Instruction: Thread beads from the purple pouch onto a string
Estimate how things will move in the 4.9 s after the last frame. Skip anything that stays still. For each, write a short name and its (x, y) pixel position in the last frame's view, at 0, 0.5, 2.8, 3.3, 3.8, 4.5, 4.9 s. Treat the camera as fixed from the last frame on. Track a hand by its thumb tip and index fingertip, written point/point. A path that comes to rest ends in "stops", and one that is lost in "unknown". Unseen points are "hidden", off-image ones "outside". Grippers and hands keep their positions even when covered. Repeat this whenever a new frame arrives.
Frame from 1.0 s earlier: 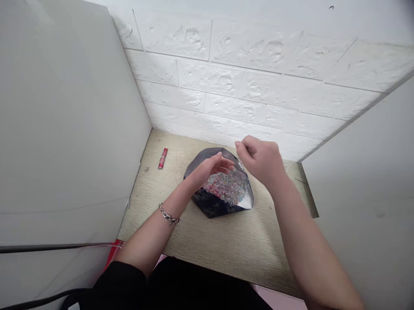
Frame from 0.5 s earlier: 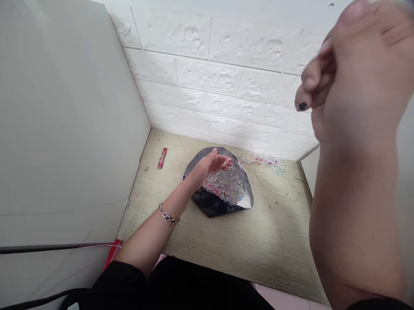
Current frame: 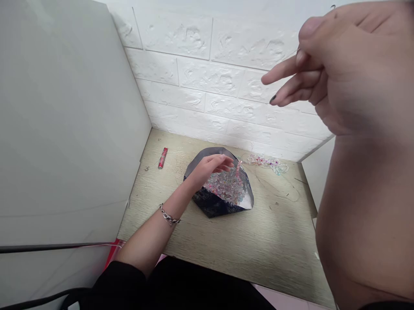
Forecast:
string of pink and clear beads: (238, 167) (222, 173) (311, 169) (306, 204) (266, 192) (219, 185) (223, 181)
left hand: (224, 156)/(233, 163) (226, 159)/(231, 167) (222, 195)/(221, 195) (224, 182)/(222, 184) (222, 164)/(226, 164) (214, 165)/(226, 165) (213, 171)/(221, 172)
right hand: (306, 42)/(292, 79) (266, 109)/(259, 125) unknown

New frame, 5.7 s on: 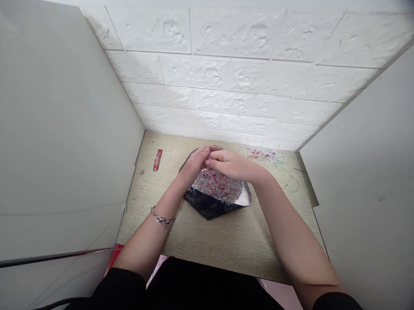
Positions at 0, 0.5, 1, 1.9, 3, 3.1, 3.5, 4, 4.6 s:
string of pink and clear beads: (211, 175) (215, 172) (215, 171) (207, 175) (216, 180) stops
left hand: (209, 150)/(220, 151) (208, 147)/(228, 166) (218, 156)/(215, 168) (202, 150)/(203, 154) (216, 166)/(215, 173) (219, 167)/(218, 175) (223, 173)/(222, 181) (224, 172)/(226, 179) (225, 172)/(227, 179)
right hand: (207, 162)/(212, 171) (215, 160)/(216, 173) (218, 146)/(207, 142) (226, 171)/(223, 174) (227, 171)/(227, 169) stops

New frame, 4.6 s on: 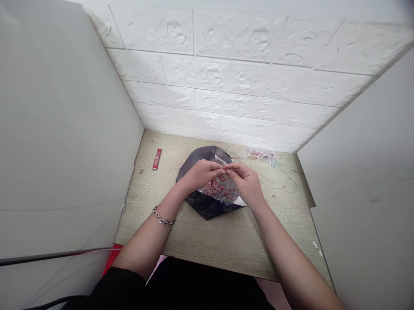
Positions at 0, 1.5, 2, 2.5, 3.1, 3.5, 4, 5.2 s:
string of pink and clear beads: (217, 182) (218, 182) (218, 182) (219, 183) (219, 182) (219, 182) (210, 175) (207, 175)
left hand: (225, 172)/(227, 179) (228, 169)/(228, 178) (223, 174)/(231, 176) (226, 173)/(230, 164) (226, 172)/(231, 168) (224, 172)/(228, 174) (216, 155)/(217, 162) (213, 152)/(215, 158)
right hand: (228, 171)/(226, 169) (228, 172)/(224, 170) (229, 172)/(225, 169) (228, 172)/(224, 170) (226, 176)/(222, 178) (231, 171)/(227, 174) (231, 178)/(221, 180) (224, 182)/(220, 180)

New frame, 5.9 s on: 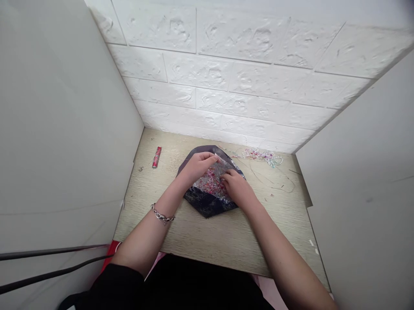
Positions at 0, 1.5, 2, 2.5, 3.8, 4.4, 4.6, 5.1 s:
string of pink and clear beads: (210, 175) (215, 179) (216, 182) stops
left hand: (219, 157)/(220, 164) (222, 164)/(222, 171) (224, 167)/(224, 173) (225, 168)/(225, 175) stops
right hand: (224, 181)/(220, 180) (225, 176)/(221, 175) (230, 167)/(228, 167) stops

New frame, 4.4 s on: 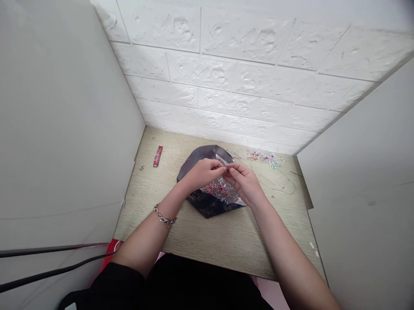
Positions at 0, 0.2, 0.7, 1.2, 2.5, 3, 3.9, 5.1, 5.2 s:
right hand: (230, 169)/(230, 167) (231, 169)/(230, 167) (230, 169)/(229, 167) (230, 169)/(229, 168) (228, 173)/(226, 178) (226, 176)/(223, 177) (224, 176)/(221, 178) (232, 168)/(230, 165) (231, 169)/(228, 166)

